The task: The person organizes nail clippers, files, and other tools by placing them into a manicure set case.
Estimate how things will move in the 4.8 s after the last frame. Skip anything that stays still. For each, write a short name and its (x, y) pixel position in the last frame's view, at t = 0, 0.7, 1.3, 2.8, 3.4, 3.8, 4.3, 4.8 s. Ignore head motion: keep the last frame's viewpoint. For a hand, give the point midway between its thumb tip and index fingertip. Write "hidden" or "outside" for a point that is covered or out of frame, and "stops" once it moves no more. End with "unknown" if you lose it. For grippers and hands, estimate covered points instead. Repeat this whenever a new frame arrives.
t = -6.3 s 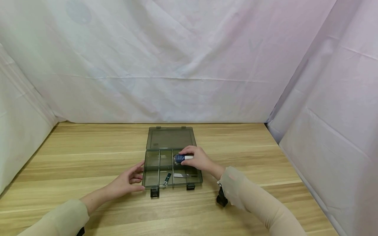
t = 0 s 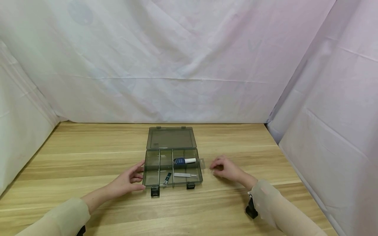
clear false nail tip: (211, 170) (211, 170) (211, 170) (216, 166) (216, 163) (213, 158) (206, 154) (198, 153)
right hand: (213, 173) (212, 175) (213, 174) (216, 167) (217, 162) (214, 158) (207, 155) (199, 154)

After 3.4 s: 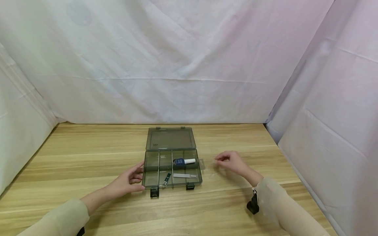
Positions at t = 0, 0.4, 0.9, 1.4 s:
clear false nail tip: (216, 163) (213, 159) (205, 155) (198, 153)
right hand: (217, 163) (213, 159) (206, 155) (199, 154)

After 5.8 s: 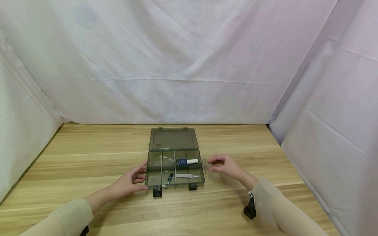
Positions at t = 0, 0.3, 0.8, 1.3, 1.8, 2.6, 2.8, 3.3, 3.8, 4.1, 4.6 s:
clear false nail tip: (215, 175) hidden hidden hidden (213, 174) (214, 172) (214, 171) (214, 168) (212, 164) (208, 163) (200, 159)
right hand: (209, 167) (214, 175) (214, 177) (214, 178) (214, 177) (215, 173) (215, 173) (215, 169) (212, 165) (210, 163) (200, 160)

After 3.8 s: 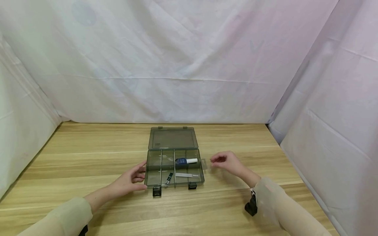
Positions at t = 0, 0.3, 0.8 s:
clear false nail tip: (211, 164) (208, 162) (200, 159)
right hand: (212, 164) (210, 163) (200, 159)

